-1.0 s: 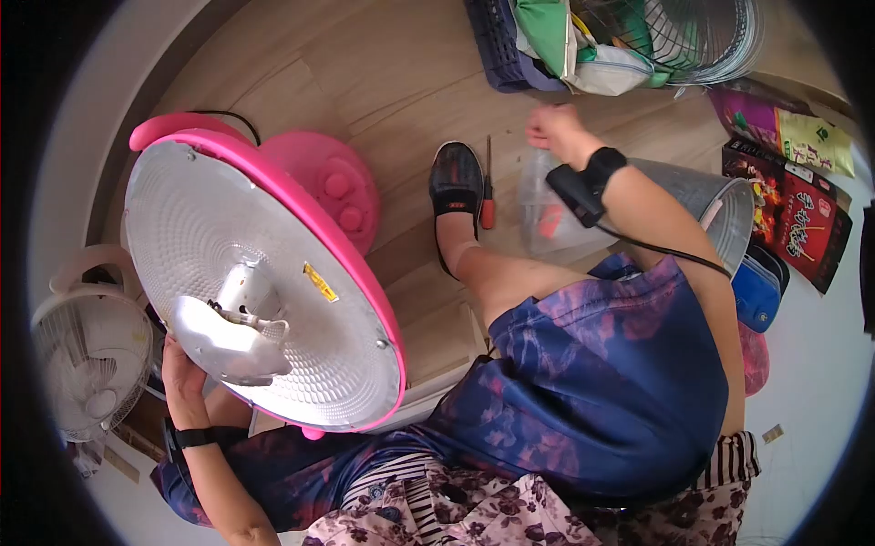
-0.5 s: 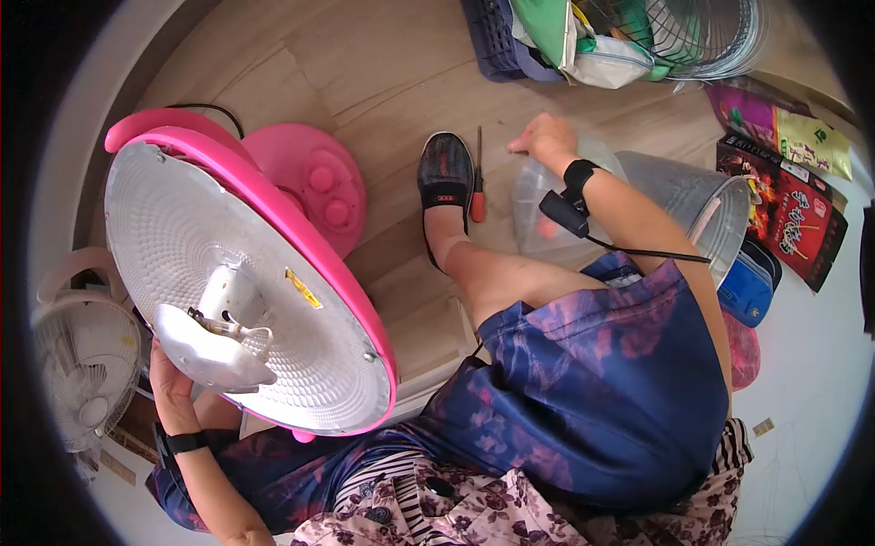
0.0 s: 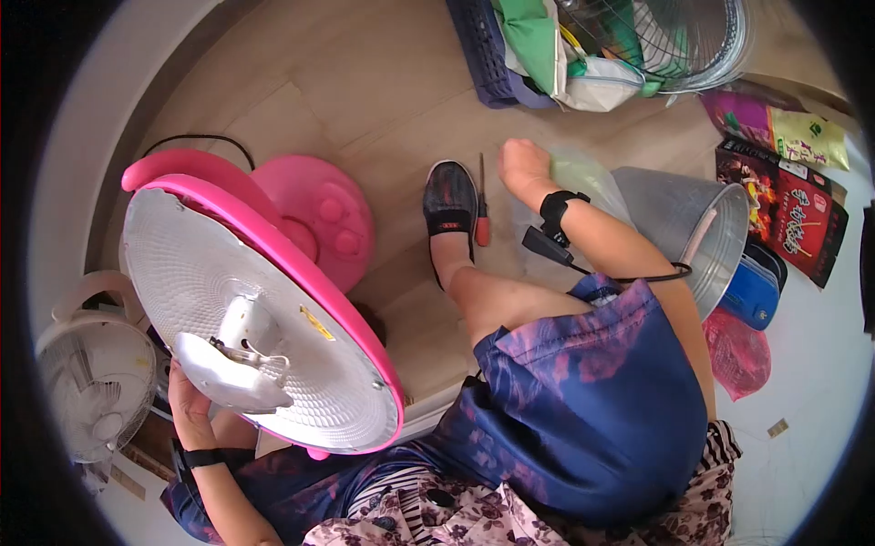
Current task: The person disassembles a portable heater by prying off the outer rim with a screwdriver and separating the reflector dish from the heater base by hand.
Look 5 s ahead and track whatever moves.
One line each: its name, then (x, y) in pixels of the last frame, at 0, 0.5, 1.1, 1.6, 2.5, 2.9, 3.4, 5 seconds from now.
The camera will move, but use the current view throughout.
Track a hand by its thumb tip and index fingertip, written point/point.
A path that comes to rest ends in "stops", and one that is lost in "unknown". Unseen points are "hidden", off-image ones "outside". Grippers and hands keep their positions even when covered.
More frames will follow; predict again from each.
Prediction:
pink portable heater with silver reflector dish: (260, 314) (269, 324) (274, 318) (274, 317) (280, 294) (277, 293) (260, 271) hidden
left hand: (181, 347)/(189, 337) (207, 359)/(198, 330) (203, 348)/(199, 326) (199, 347)/(197, 326) (204, 350)/(203, 330) (201, 368)/(220, 363) (218, 331)/(215, 316) unknown
right hand: (503, 156)/(505, 156) (432, 114)/(429, 104) (432, 102)/(433, 92) (485, 65)/(485, 59) (448, 119)/(447, 117) (316, 124)/(376, 110) (307, 167)/(322, 150) unknown

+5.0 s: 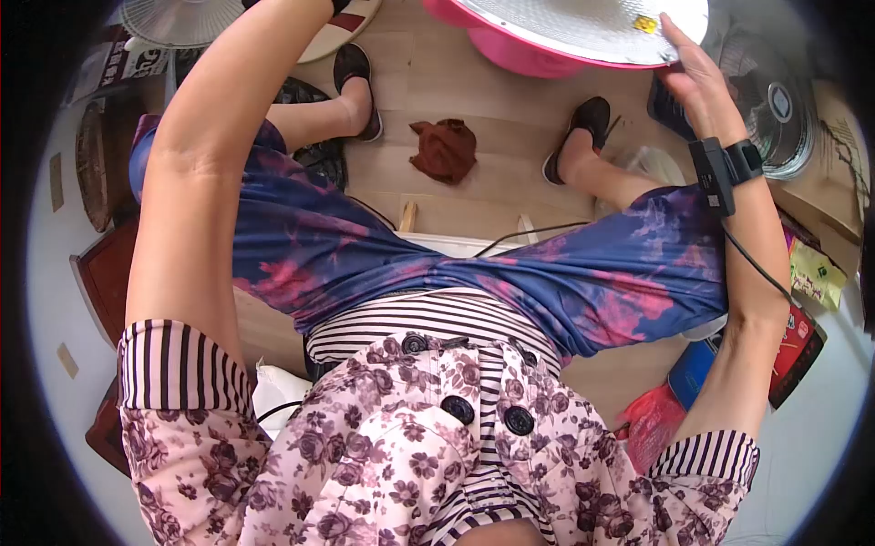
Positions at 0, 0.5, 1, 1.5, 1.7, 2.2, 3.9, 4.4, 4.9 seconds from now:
pink portable heater with silver reflector dish: hidden hidden (563, 39) outside outside (557, 1) (527, 0) (547, 4) (570, 8)
round metal wire grille: (766, 106) (766, 106) (766, 106) (766, 106) (766, 106) (766, 106) (759, 156) (771, 167) (787, 183)

